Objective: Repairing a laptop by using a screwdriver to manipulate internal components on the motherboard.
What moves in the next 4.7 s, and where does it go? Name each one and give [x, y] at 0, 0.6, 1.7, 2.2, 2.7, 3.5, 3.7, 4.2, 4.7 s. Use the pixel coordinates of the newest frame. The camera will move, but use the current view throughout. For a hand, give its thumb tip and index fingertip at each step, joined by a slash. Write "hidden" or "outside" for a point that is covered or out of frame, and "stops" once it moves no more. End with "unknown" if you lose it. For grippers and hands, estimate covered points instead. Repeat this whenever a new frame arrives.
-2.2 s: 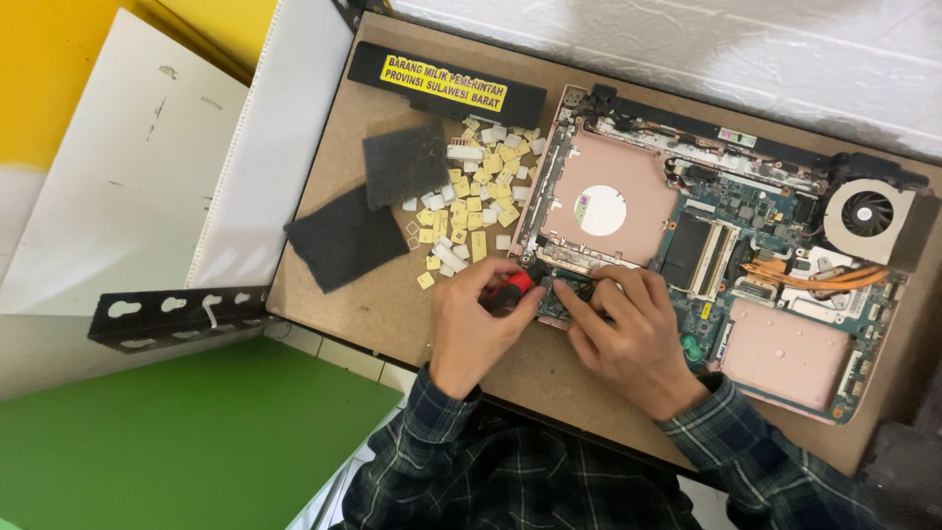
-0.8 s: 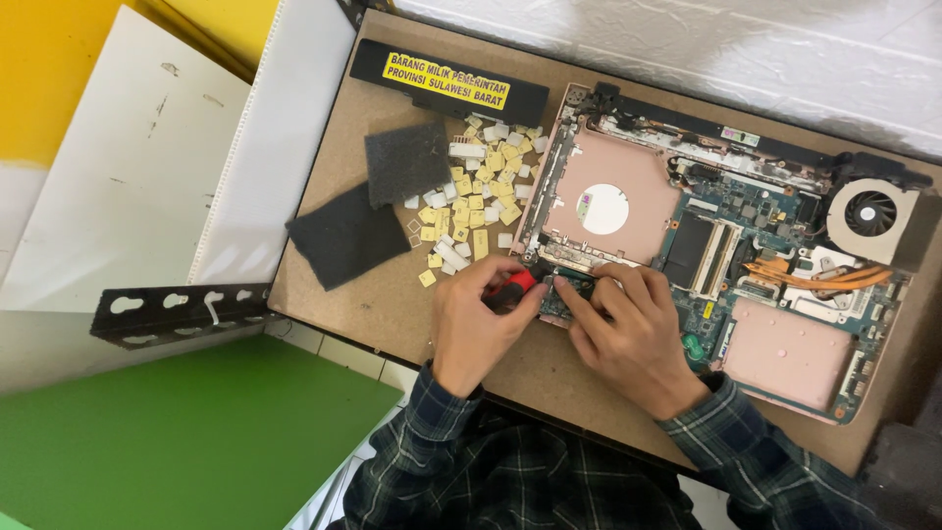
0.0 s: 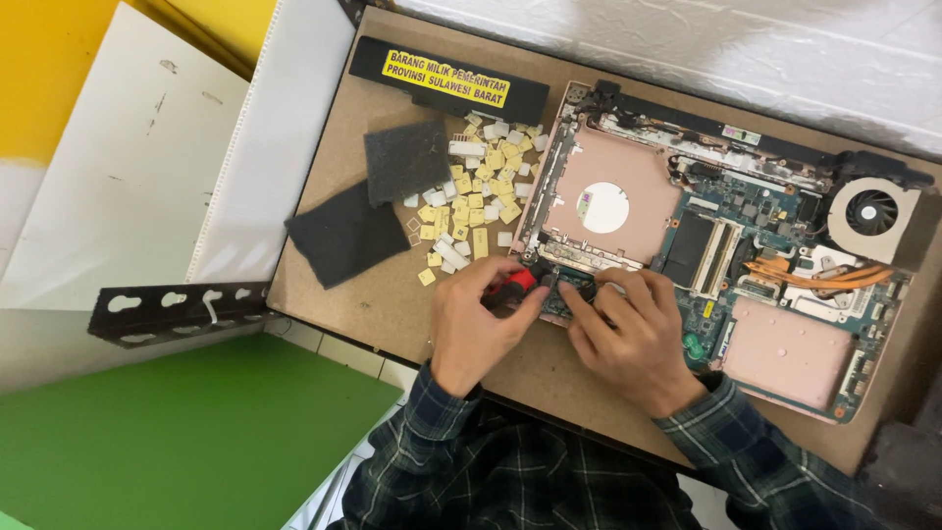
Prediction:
red and black screwdriver: [512, 287] [512, 286] [503, 304] [529, 306] [527, 298] [529, 300] [527, 300] [511, 287] [513, 290]
left hand: [548, 293]/[528, 271] [542, 288]/[526, 274] [541, 300]/[521, 291] [549, 304]/[540, 282] [555, 297]/[545, 285] [554, 299]/[541, 286] [552, 301]/[537, 288] [544, 294]/[532, 285] [544, 296]/[538, 294]

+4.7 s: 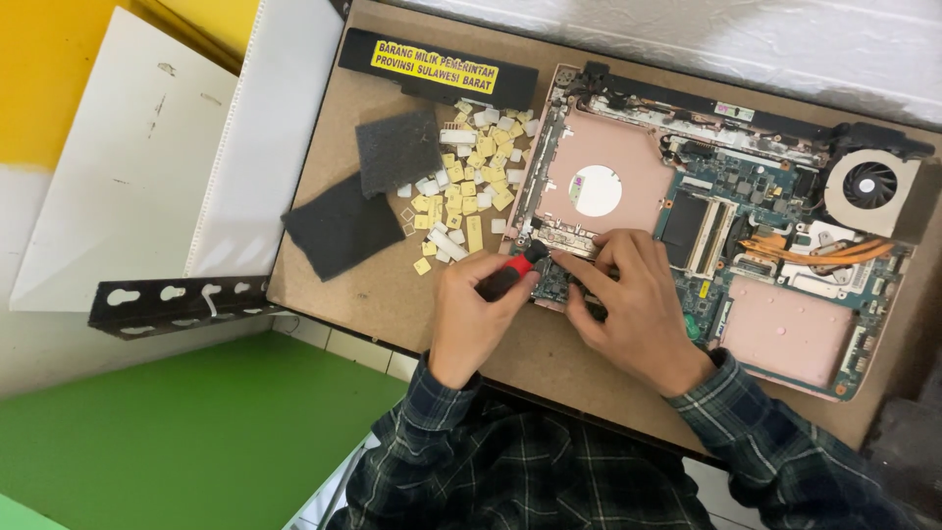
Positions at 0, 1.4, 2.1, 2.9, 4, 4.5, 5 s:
red and black screwdriver: [505, 275] [507, 278] [508, 278] [502, 264] [495, 254] stops
left hand: [536, 280]/[530, 279] [536, 280]/[530, 279] [534, 281]/[528, 282] [533, 278]/[514, 270] [532, 272]/[509, 260] stops
right hand: [574, 284]/[559, 260] [575, 283]/[562, 262] [574, 284]/[561, 261] [577, 289]/[562, 268] [545, 301]/[550, 271] stops

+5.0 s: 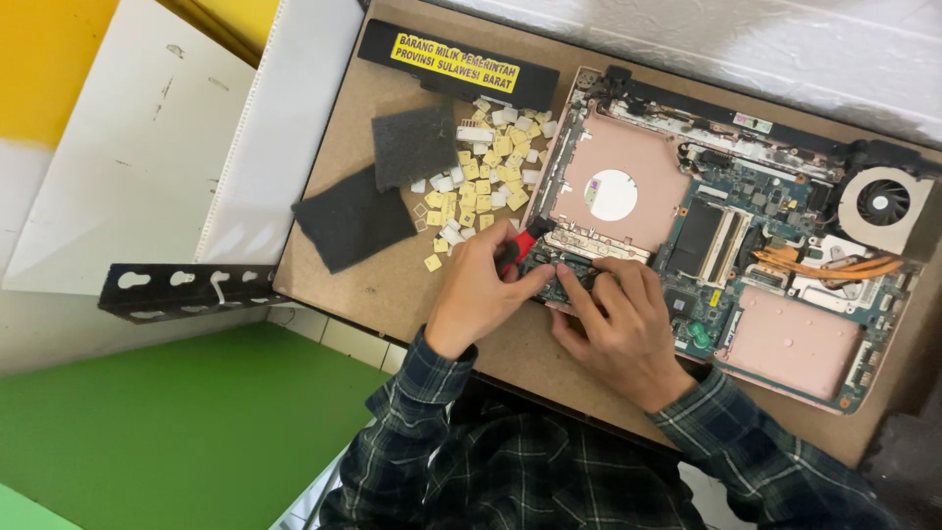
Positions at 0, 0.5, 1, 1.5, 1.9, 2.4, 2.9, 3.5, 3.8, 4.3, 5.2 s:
red and black screwdriver: [511, 253] [511, 254] [513, 254] [512, 254] [513, 254] [512, 254] [513, 256] [480, 265] [484, 331] stops
left hand: [550, 272]/[525, 261] [551, 273]/[523, 263] [551, 274]/[524, 262] [551, 275]/[523, 263] [552, 273]/[524, 261] [547, 276]/[520, 264] [551, 274]/[524, 262] [489, 281]/[504, 256] [493, 342]/[514, 339] [392, 303]/[391, 295] [386, 293]/[386, 295]

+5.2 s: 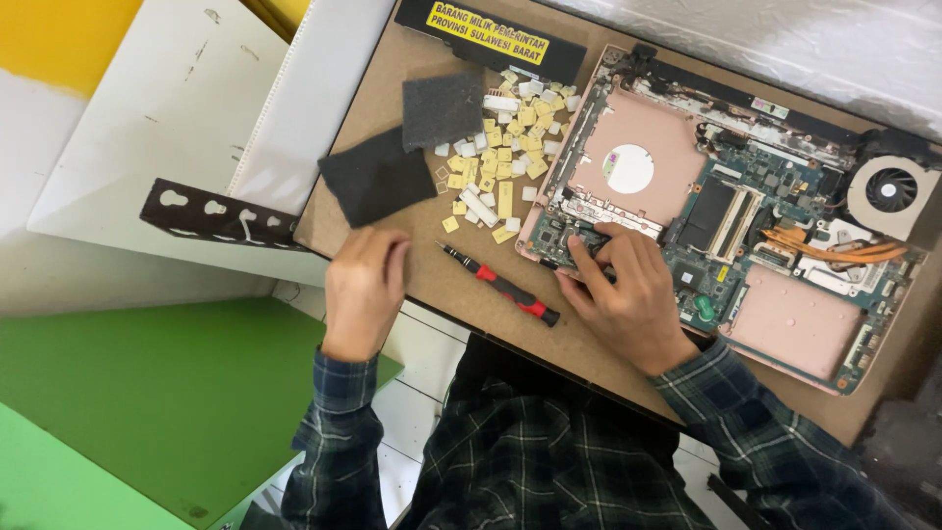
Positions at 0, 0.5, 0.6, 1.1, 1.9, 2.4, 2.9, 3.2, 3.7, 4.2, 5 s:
red and black screwdriver: [503, 286] [503, 286] [503, 286] [503, 286] [502, 289] [363, 248] [287, 232] [288, 236] [491, 303] [542, 311] [503, 307]
left hand: [405, 244]/[405, 246] [388, 245]/[376, 231] [404, 255]/[392, 239] [484, 279]/[481, 271] [499, 292]/[509, 282] [379, 252]/[387, 235] [285, 242]/[290, 214] [287, 243]/[290, 215] [494, 299]/[498, 291] [546, 314]/[547, 312] [504, 313]/[509, 301]
right hand: [564, 264]/[575, 243] [566, 264]/[576, 243] [565, 263]/[577, 243] [564, 262]/[577, 241] [561, 266]/[572, 242] [564, 264]/[574, 243] [573, 271]/[579, 249] [578, 270]/[585, 252] [599, 267]/[578, 252] [610, 265]/[584, 249] [574, 287]/[580, 247]

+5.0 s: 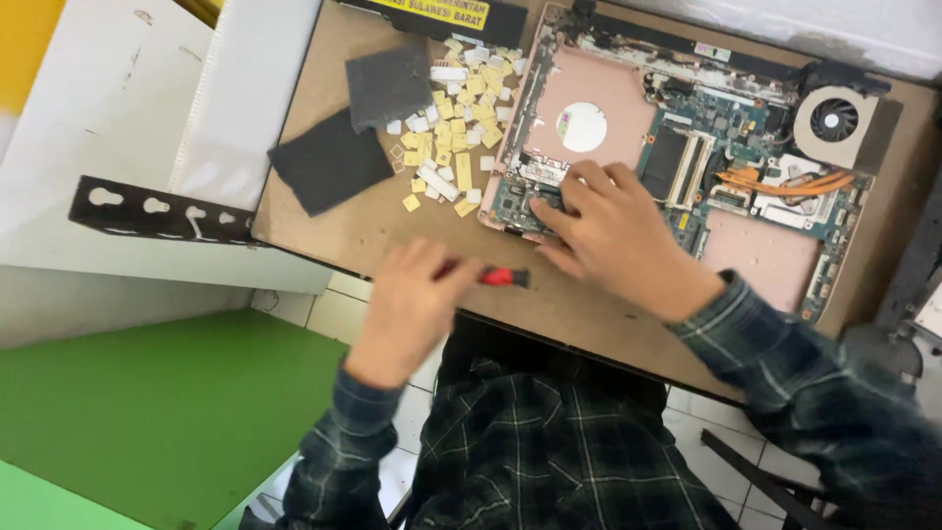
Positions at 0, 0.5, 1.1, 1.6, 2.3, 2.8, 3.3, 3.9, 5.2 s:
red and black screwdriver: [465, 272] [515, 284] [522, 272] stops
tiny screw: hidden hidden hidden hidden [510, 289] [515, 293] [483, 193] hidden hidden
left hand: [471, 283]/[475, 271] [519, 284]/[527, 281] [362, 230]/[370, 216] [360, 239]/[357, 240] [512, 296]/[474, 222] [517, 299]/[474, 223] [480, 193]/[488, 193] [468, 181]/[466, 168] [517, 211]/[529, 204]
right hand: [540, 250]/[541, 209] [528, 239]/[533, 208] [531, 233]/[535, 206] stops

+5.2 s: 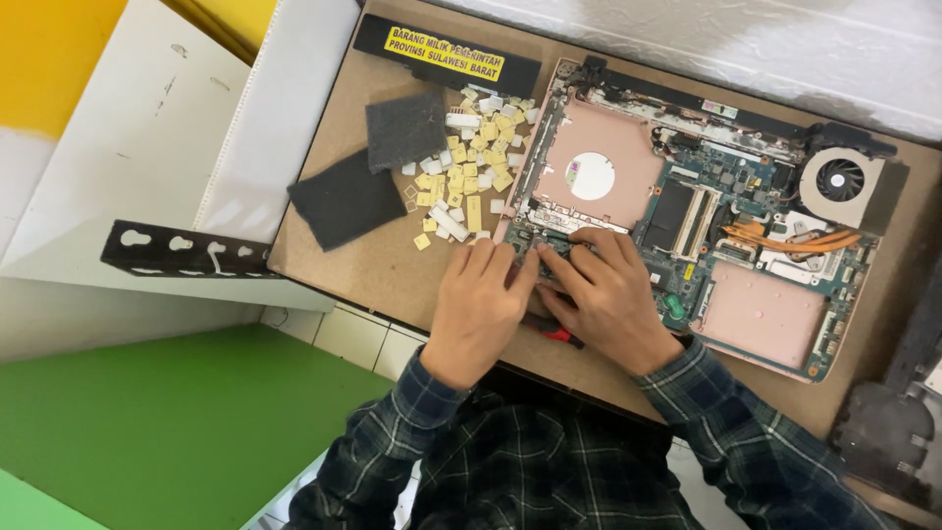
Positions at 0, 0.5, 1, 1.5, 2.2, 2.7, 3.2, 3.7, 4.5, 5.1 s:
left hand: [524, 263]/[536, 256] [522, 265]/[535, 255] [520, 263]/[534, 256] [522, 264]/[535, 254] [523, 239]/[541, 228] [527, 232]/[537, 236] [533, 229]/[535, 236] [532, 224]/[536, 234] [520, 261]/[533, 245] [514, 276]/[532, 257]

